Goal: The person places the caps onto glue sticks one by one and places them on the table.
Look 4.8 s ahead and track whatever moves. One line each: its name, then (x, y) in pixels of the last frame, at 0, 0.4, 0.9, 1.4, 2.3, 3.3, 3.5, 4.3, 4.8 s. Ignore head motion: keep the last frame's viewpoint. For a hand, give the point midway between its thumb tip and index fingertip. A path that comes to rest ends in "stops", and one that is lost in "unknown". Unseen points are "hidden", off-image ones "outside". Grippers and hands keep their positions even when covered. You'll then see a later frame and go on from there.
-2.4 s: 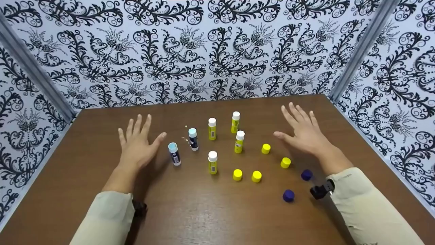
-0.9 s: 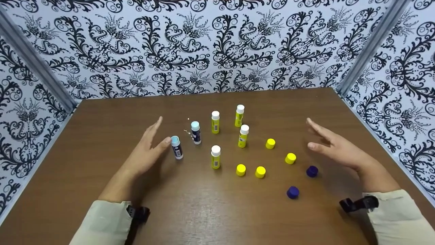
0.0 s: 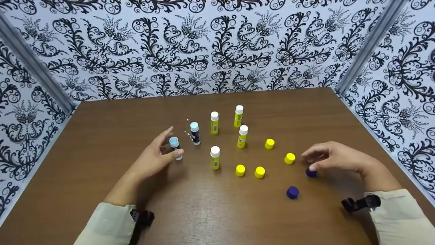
dark blue glue stick: (176, 148) (176, 148) (176, 149) (176, 148) (177, 148) (177, 144) (179, 142) (187, 133) (194, 131)
dark blue cap: (311, 172) (311, 171) (311, 172) (310, 171) (308, 168) (298, 154) (293, 150) (278, 132) (265, 124)
left hand: (179, 141) (180, 145) (180, 148) (179, 148) (180, 148) (181, 141) (182, 140) (192, 130) (199, 128)
right hand: (307, 164) (310, 169) (308, 172) (309, 173) (309, 167) (299, 154) (295, 150) (280, 131) (268, 123)

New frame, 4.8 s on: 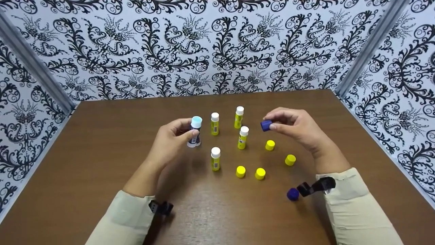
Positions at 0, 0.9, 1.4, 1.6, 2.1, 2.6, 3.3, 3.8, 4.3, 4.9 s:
dark blue glue stick: (194, 132) (204, 138) (208, 141) (209, 142) (213, 147) (218, 150) (221, 154) stops
dark blue cap: (266, 125) (261, 129) (258, 130) (255, 133) (248, 137) (242, 142) (237, 146) (236, 148) (234, 151) (232, 154)
left hand: (199, 128) (209, 135) (213, 139) (215, 140) (220, 147) (226, 152) (230, 157) stops
right hand: (269, 125) (264, 129) (260, 131) (257, 134) (251, 138) (245, 144) (241, 148) (240, 149) (238, 152) (236, 156)

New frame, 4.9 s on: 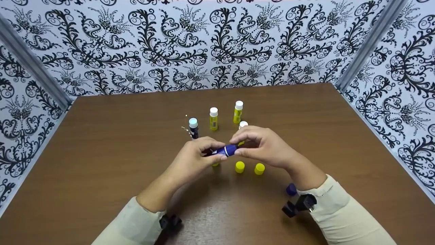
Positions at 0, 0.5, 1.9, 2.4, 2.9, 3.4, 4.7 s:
dark blue glue stick: (219, 152) (218, 152) (219, 151) (220, 147) (213, 128) (199, 115) (167, 113)
dark blue cap: (231, 149) (230, 150) (230, 147) (234, 142) (222, 120) (205, 104) (163, 100)
left hand: (229, 155) (229, 155) (231, 153) (233, 149) (221, 126) (205, 109) (167, 105)
right hand: (235, 151) (233, 152) (234, 148) (240, 144) (256, 143) (270, 147) (280, 161)

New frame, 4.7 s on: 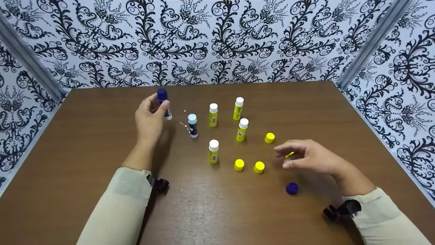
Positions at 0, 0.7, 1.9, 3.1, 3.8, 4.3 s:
dark blue cap: (162, 95) (160, 101) (159, 104) stops
left hand: (165, 100) (164, 106) (162, 109) stops
right hand: (281, 160) (283, 177) (290, 188) (293, 192) (292, 189) (292, 186)

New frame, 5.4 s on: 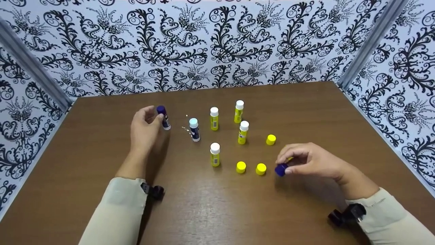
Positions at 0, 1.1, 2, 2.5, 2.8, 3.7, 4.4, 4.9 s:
dark blue cap: (281, 169) (269, 146) (268, 143) (266, 145) (266, 145) (265, 145) (267, 143) (264, 139)
left hand: (159, 113) (173, 111) (196, 120) (197, 126) (197, 128) (198, 129) (198, 126) (199, 122)
right hand: (284, 170) (272, 145) (271, 143) (269, 145) (269, 145) (269, 146) (270, 143) (267, 139)

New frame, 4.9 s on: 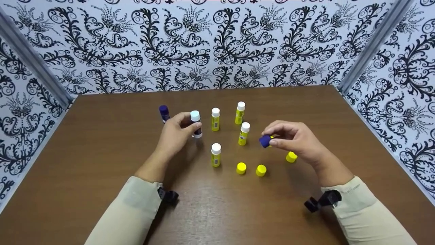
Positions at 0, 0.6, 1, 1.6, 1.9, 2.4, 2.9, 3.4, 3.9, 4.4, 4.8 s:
dark blue glue stick: (196, 125) (199, 122) (201, 124) (208, 127) (211, 129) (217, 130) (222, 134) (228, 138) stops
dark blue cap: (265, 141) (256, 134) (257, 132) (256, 132) (255, 130) (255, 128) (252, 130) (250, 132) (249, 133) (248, 133) (246, 135)
left hand: (200, 122) (203, 120) (207, 120) (212, 125) (216, 127) (223, 131) (227, 134) (234, 140) (238, 145) stops
right hand: (268, 140) (260, 133) (260, 132) (260, 131) (259, 130) (258, 128) (256, 130) (253, 134) (252, 134) stops

